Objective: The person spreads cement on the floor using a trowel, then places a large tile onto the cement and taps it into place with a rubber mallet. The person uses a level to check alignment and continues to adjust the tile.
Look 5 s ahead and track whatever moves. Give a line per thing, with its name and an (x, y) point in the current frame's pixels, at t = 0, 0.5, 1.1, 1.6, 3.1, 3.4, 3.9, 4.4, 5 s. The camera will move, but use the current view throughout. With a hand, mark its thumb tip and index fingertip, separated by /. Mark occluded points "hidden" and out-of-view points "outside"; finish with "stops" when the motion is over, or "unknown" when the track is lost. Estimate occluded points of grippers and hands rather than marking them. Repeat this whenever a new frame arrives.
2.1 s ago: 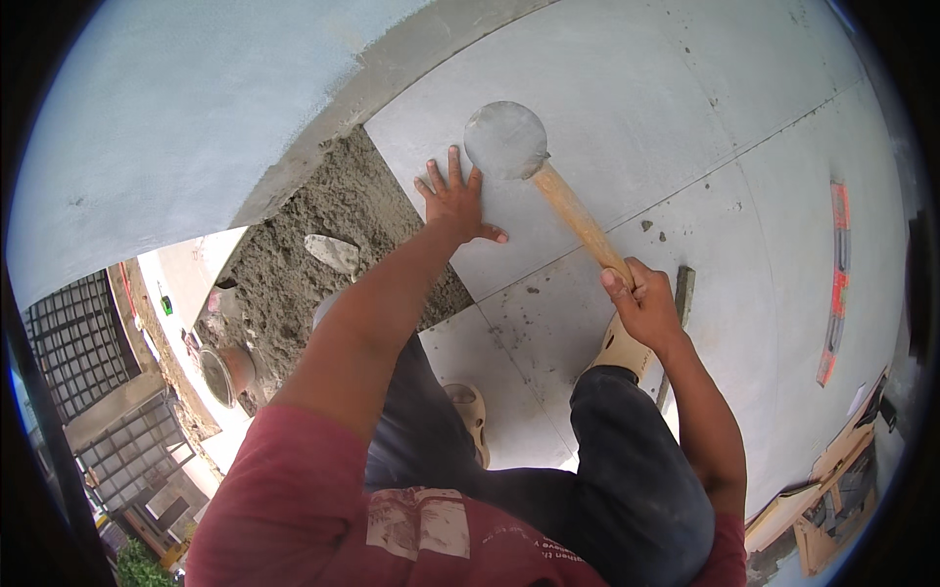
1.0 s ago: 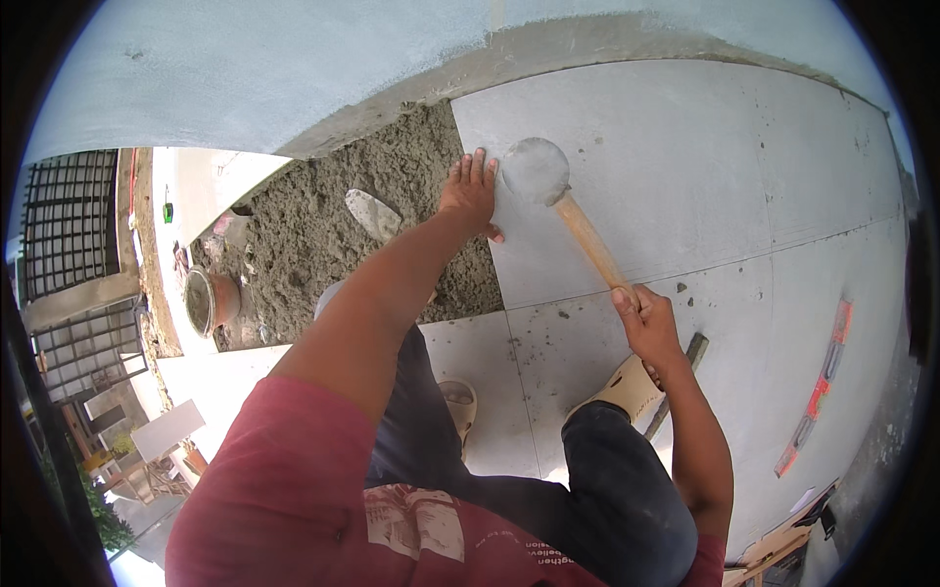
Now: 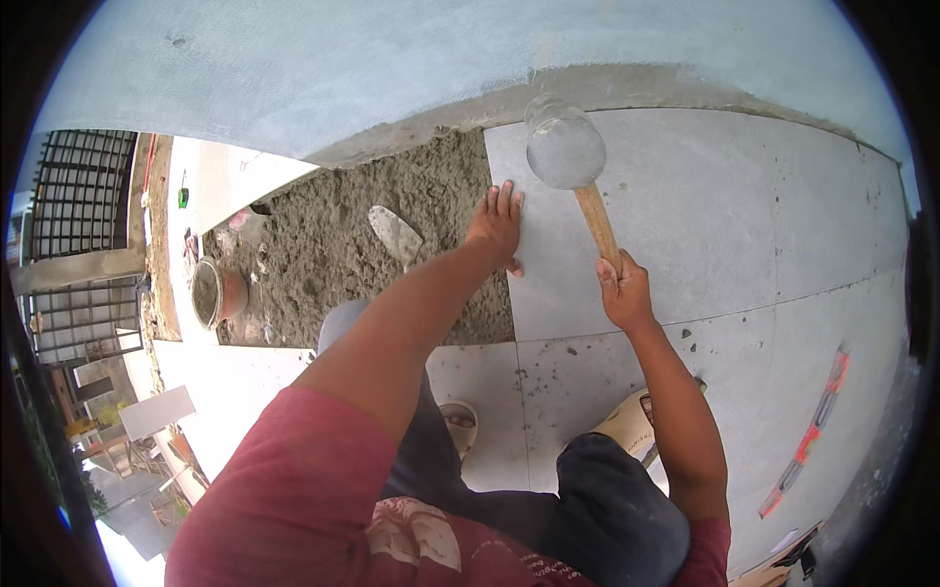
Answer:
rubber mallet with wooden handle: (585, 191) (605, 155) (617, 343) (579, 331) (730, 137) (734, 155) (757, 203) (706, 197) (693, 285)
right hand: (596, 258)/(604, 278) (634, 262)/(633, 290) (613, 369)/(629, 368) (610, 381)/(628, 381) (715, 241)/(705, 262) (725, 242)/(711, 269) (731, 261)/(720, 279) (698, 271)/(689, 290) (670, 354)/(660, 367)

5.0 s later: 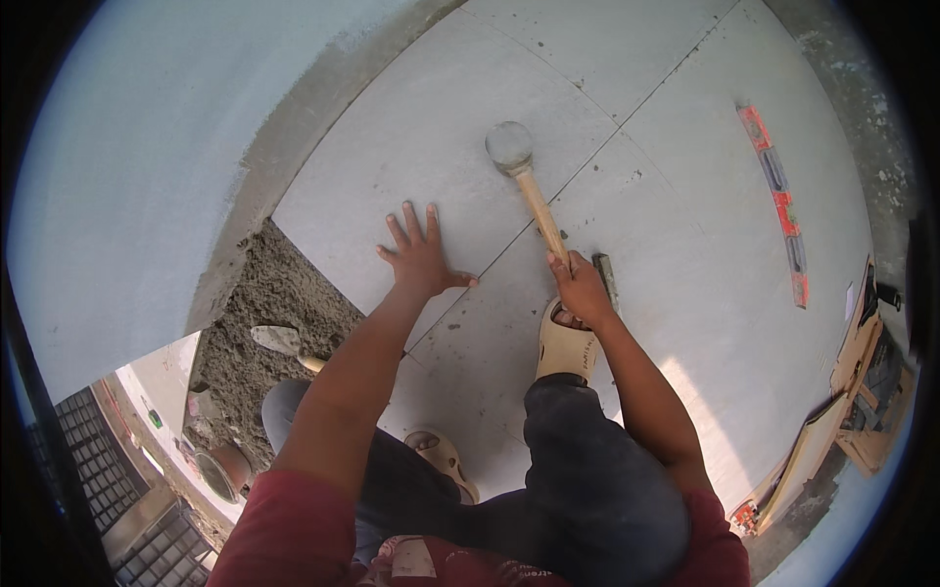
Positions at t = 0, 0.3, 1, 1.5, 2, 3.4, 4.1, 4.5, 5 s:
rubber mallet with wooden handle: (526, 181) (538, 183) (354, 221) (346, 173) (429, 265) (437, 126) stops
left hand: (469, 285)/(424, 205) (420, 340)/(386, 257) (420, 336)/(359, 274) unknown
right hand: (550, 256)/(559, 271) (560, 256)/(570, 278) (428, 280)/(455, 277) (384, 222)/(415, 228) (494, 291)/(518, 290) (478, 92)/(497, 67) (532, 68)/(544, 62) (597, 172)/(605, 146) (587, 170)/(601, 145)

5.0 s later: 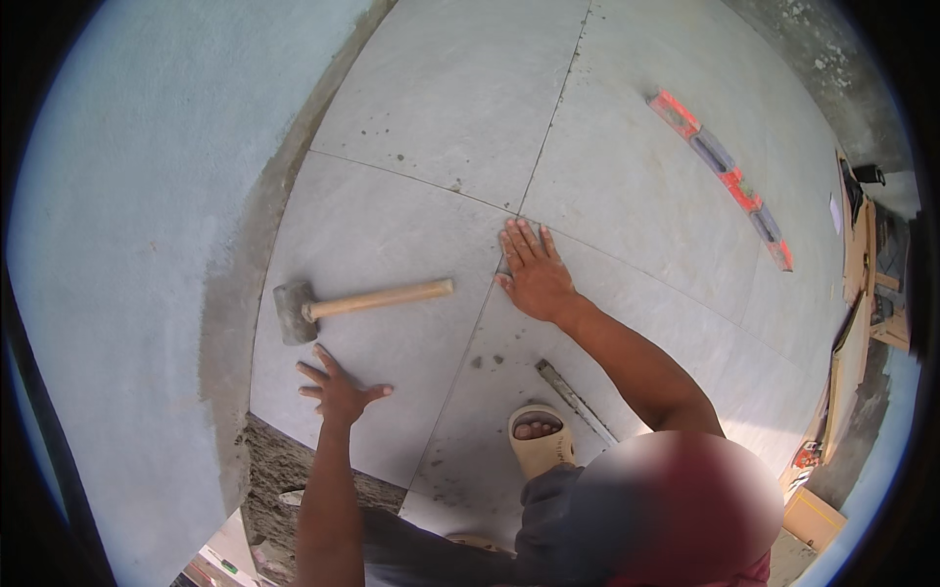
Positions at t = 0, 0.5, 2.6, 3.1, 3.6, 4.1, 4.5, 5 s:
red and blue spirit level: (731, 179) (726, 175) (395, 442) (372, 430) (368, 447) stops
left hand: (387, 395)/(313, 351) (382, 403)/(310, 358) (502, 481)/(489, 448) unknown
right hand: (498, 273)/(504, 234) (720, 189)/(737, 158) (404, 435)/(402, 402) (365, 423)/(364, 396) (426, 443)/(433, 417) (394, 518)/(391, 508) (373, 511)/(369, 502) (346, 367)/(349, 350)

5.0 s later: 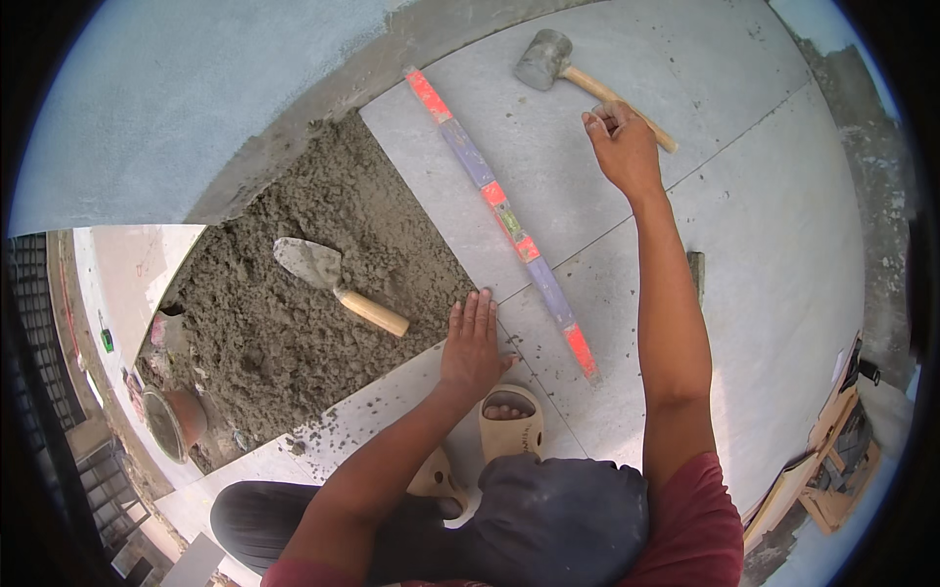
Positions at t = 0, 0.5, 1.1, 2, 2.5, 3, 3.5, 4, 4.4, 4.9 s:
rubber mallet with wooden handle: (582, 81) (578, 90) (601, 136) (482, 145) (490, 171) (553, 93) (484, 32) (584, 127) (613, 179) (552, 272)
red and blue spirit level: (507, 220) (507, 220) (507, 220) (507, 220) (542, 200) (618, 190) stops
left hand: (514, 354)/(489, 301) (513, 351)/(490, 299) (505, 303)/(460, 229) (496, 298)/(447, 209) stops
right hand: (588, 120)/(594, 114) (614, 139)/(624, 132) (618, 203)/(628, 210) (510, 242)/(537, 241) (561, 247)/(575, 232) (574, 203)/(594, 211) (509, 140)/(521, 164) (558, 226)/(558, 239) (577, 262)/(576, 269) (585, 327)/(593, 337)

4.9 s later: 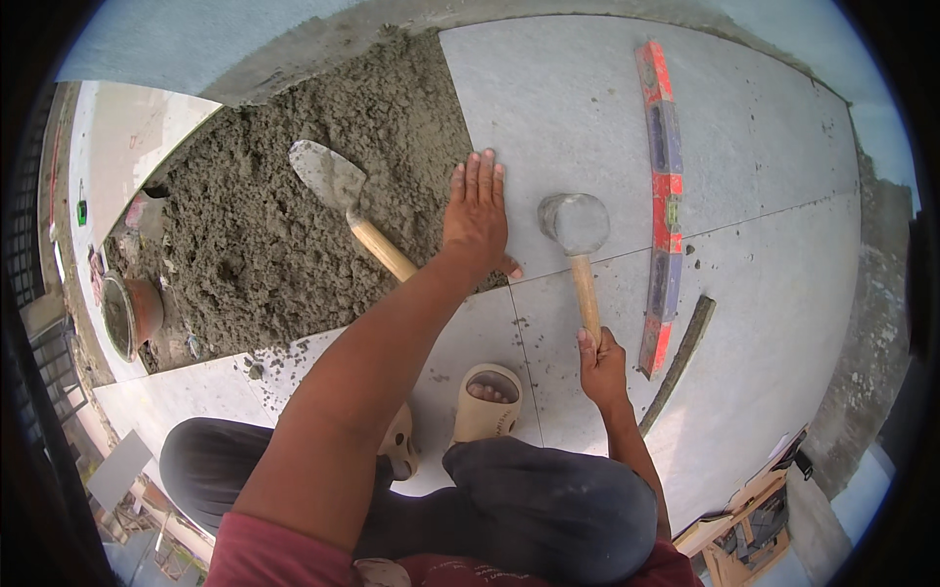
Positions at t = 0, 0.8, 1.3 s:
rubber mallet with wooden handle: (580, 267) (586, 194) (615, 44)
right hand: (595, 332)/(596, 342) (598, 286)/(589, 301) (623, 137)/(618, 173)

